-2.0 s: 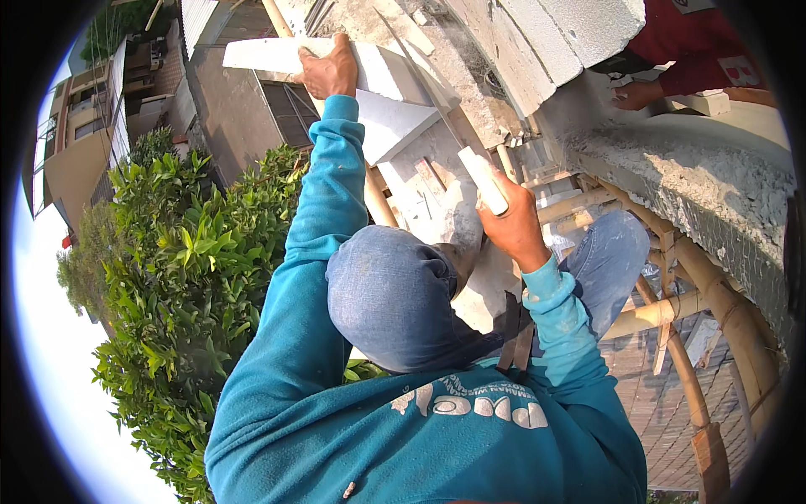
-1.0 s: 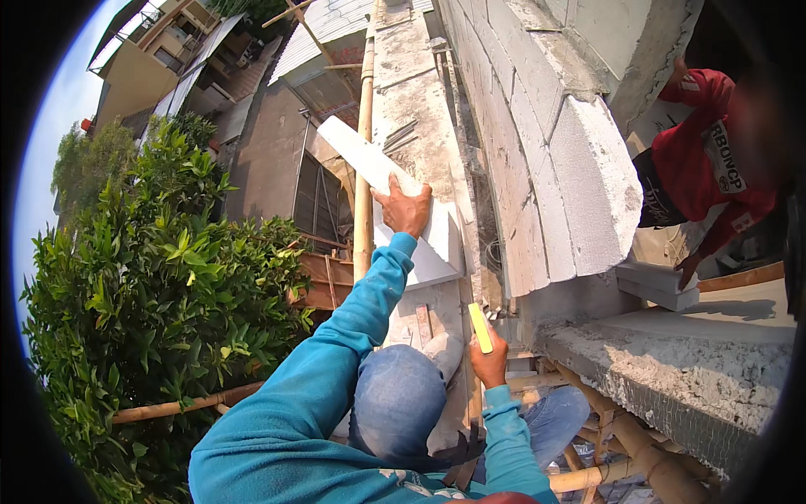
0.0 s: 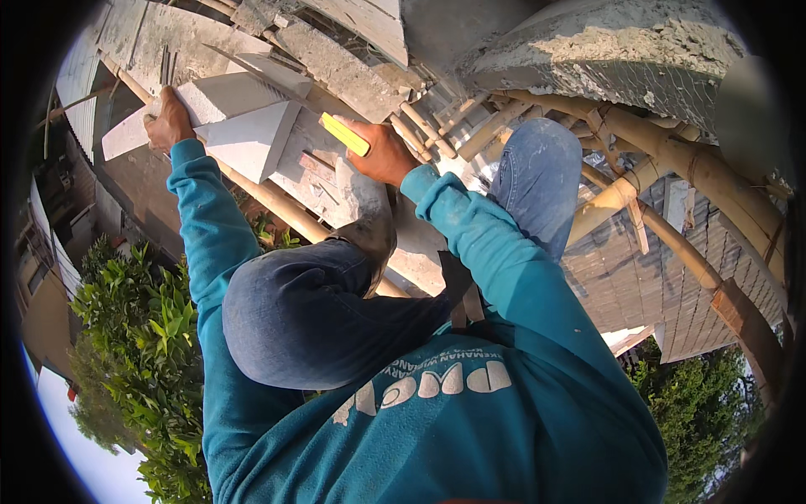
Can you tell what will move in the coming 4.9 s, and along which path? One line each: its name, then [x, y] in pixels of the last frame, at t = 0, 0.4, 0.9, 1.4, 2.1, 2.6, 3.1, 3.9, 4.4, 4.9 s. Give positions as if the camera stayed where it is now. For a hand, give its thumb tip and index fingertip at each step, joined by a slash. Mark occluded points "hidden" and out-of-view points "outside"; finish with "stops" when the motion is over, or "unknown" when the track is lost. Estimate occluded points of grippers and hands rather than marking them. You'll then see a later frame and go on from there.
hand saw with yellow handle: [292, 96] [305, 97] [297, 111] [293, 108] [280, 95] [277, 119] [269, 94] [291, 127] [287, 114] [288, 105]
long white tapered concrete block: [186, 111] [201, 103] [181, 115] [182, 113] [181, 113] [172, 114] [171, 106] [168, 118] [171, 114] [183, 108]
left hand: [171, 87]/[148, 119] [176, 86]/[159, 118] [177, 88]/[153, 121] [181, 84]/[154, 118] [180, 85]/[153, 119] [180, 86]/[154, 117] [182, 84]/[178, 89] [174, 90]/[160, 96] [173, 90]/[152, 100] [183, 85]/[169, 96]
right hand: [346, 153]/[338, 122] [334, 152]/[326, 121] [354, 157]/[344, 128] [348, 155]/[340, 130] [337, 143]/[325, 111] [344, 174]/[324, 135] [329, 148]/[316, 114] [342, 175]/[328, 142] [344, 166]/[332, 136] [343, 153]/[335, 131]

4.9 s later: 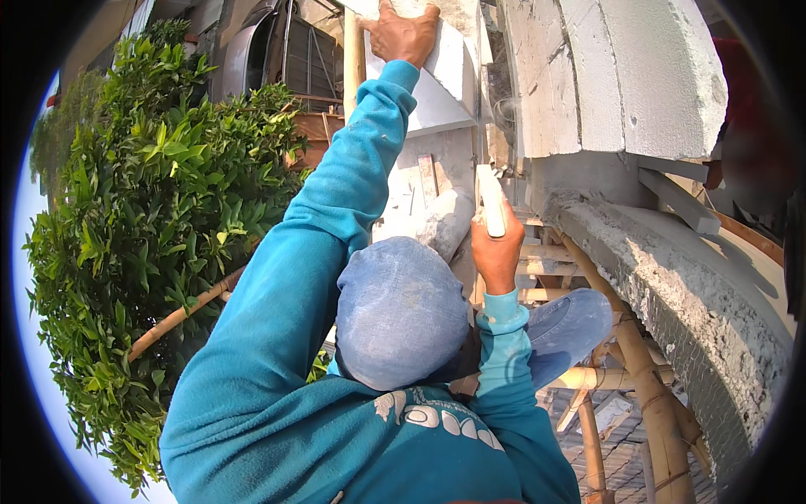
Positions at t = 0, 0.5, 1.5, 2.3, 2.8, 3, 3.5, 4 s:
hand saw with yellow handle: [481, 126] [483, 112] [479, 122] [477, 120] [504, 102] [528, 91] [651, 53] hidden
long white tapered concrete block: [403, 23] [430, 31] [386, 15] [383, 12] [393, 1] [388, 5] [395, 18] [394, 20]
left hand: [427, 10]/[403, 1] [433, 13]/[406, 5] [427, 8]/outside [429, 9]/outside outside outside [451, 7]/outside [464, 41]/[435, 31]
right hand: [480, 201]/[489, 179] [486, 188]/[492, 169] [478, 191]/[488, 168] [476, 193]/[490, 163] [510, 186]/[517, 165] [536, 196]/[544, 170] [674, 260]/[701, 203] unknown

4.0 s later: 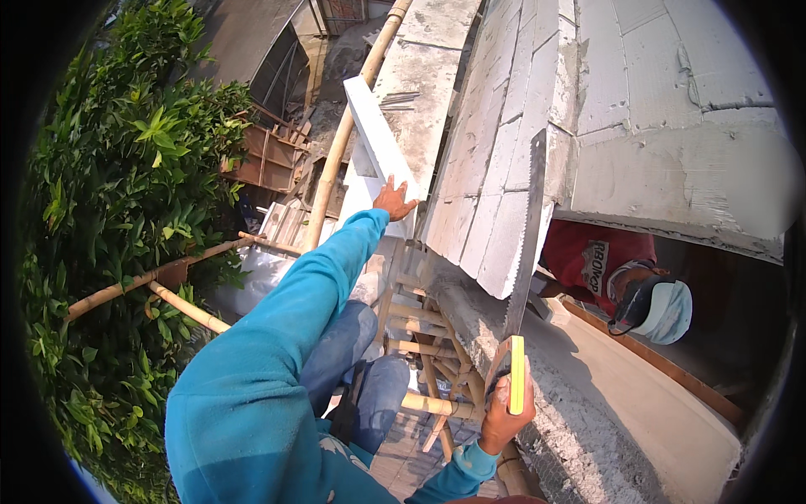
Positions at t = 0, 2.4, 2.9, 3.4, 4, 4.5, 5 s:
hand saw with yellow handle: [524, 277] hidden hidden hidden outside hidden [677, 2]
long white tapered concrete block: [380, 149] [361, 136] stops
left hand: [416, 203]/[402, 183] [419, 405]/[408, 395] [349, 100]/[342, 116] [304, 173]/[294, 188] [438, 50]/[428, 59] [367, 44]/[358, 52] outside/[381, 7]

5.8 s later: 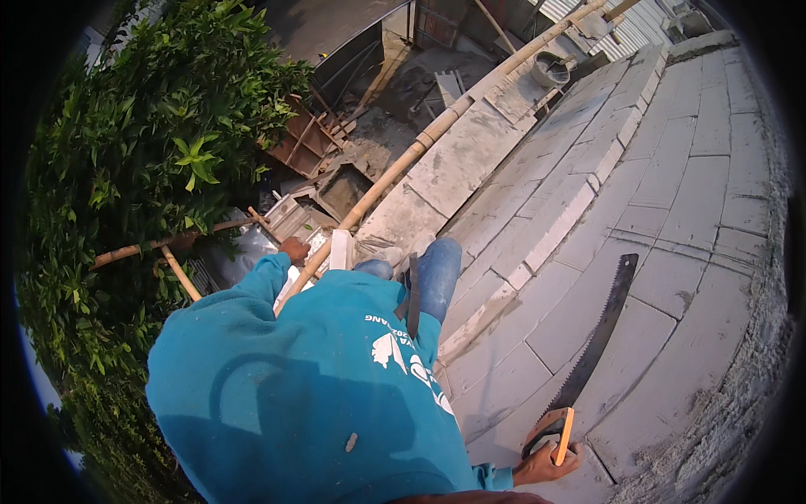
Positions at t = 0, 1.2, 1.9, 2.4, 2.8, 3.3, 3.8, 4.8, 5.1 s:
hand saw with yellow handle: [589, 359] [505, 171] [393, 164] [415, 159] [423, 169] [417, 176] hidden hidden hidden
long white tapered concrete block: [341, 249] [341, 249] [341, 249] [341, 249] [341, 249] [341, 249] [341, 249] [333, 275] [331, 273]
left hand: [306, 251]/[300, 255] [372, 303]/[373, 307] [402, 281]/[400, 291] [414, 278]/[405, 290] [415, 278]/[406, 290] [420, 265]/[421, 278] [465, 301]/[476, 313] [465, 293]/[484, 310] [465, 290]/[486, 307]
right hand: [556, 446]/[564, 450] [540, 166]/[542, 162] [417, 160]/[421, 146] [441, 174]/[430, 163] [439, 195]/[429, 187] [403, 168]/[399, 169] [374, 208]/[360, 209] [349, 283]/[322, 290] [344, 281]/[321, 293]

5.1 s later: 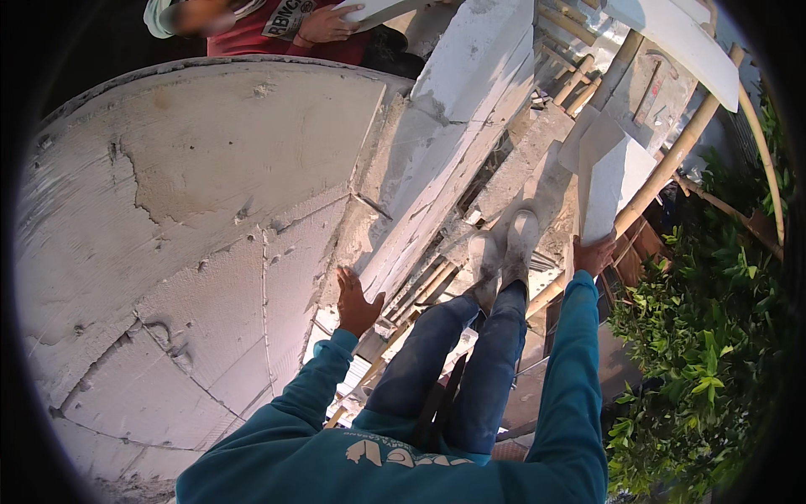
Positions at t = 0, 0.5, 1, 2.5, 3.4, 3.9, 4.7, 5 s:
long white tapered concrete block: [598, 208] [591, 214] [591, 234] [358, 323] [344, 294] [331, 245] [352, 226] [349, 232]
left hand: [382, 294]/[347, 269] [384, 294]/[350, 267] [387, 290]/[353, 260] [349, 376]/[367, 361] [334, 335]/[356, 322] [310, 308]/[328, 299] [295, 316]/[311, 307] [292, 318]/[309, 310]
right hand: [577, 236]/[616, 225] [578, 234]/[616, 226] [583, 235]/[627, 236] [347, 323]/[402, 313] [340, 228]/[413, 223] [324, 206]/[405, 192] [465, 55]/[474, 22] [448, 52]/[462, 20]

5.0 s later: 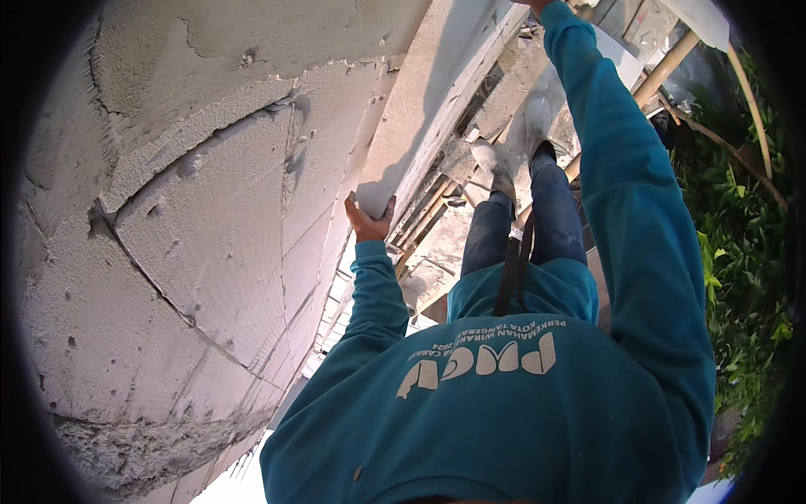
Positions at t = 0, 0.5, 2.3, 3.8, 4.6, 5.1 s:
long white tapered concrete block: [426, 88] [424, 86] [439, 32] [439, 13] [432, 16] outside
left hand: [352, 192]/[366, 186] [366, 197]/[365, 190] [363, 112]/[385, 110] [372, 109]/[384, 108] [377, 111]/[371, 117] outside

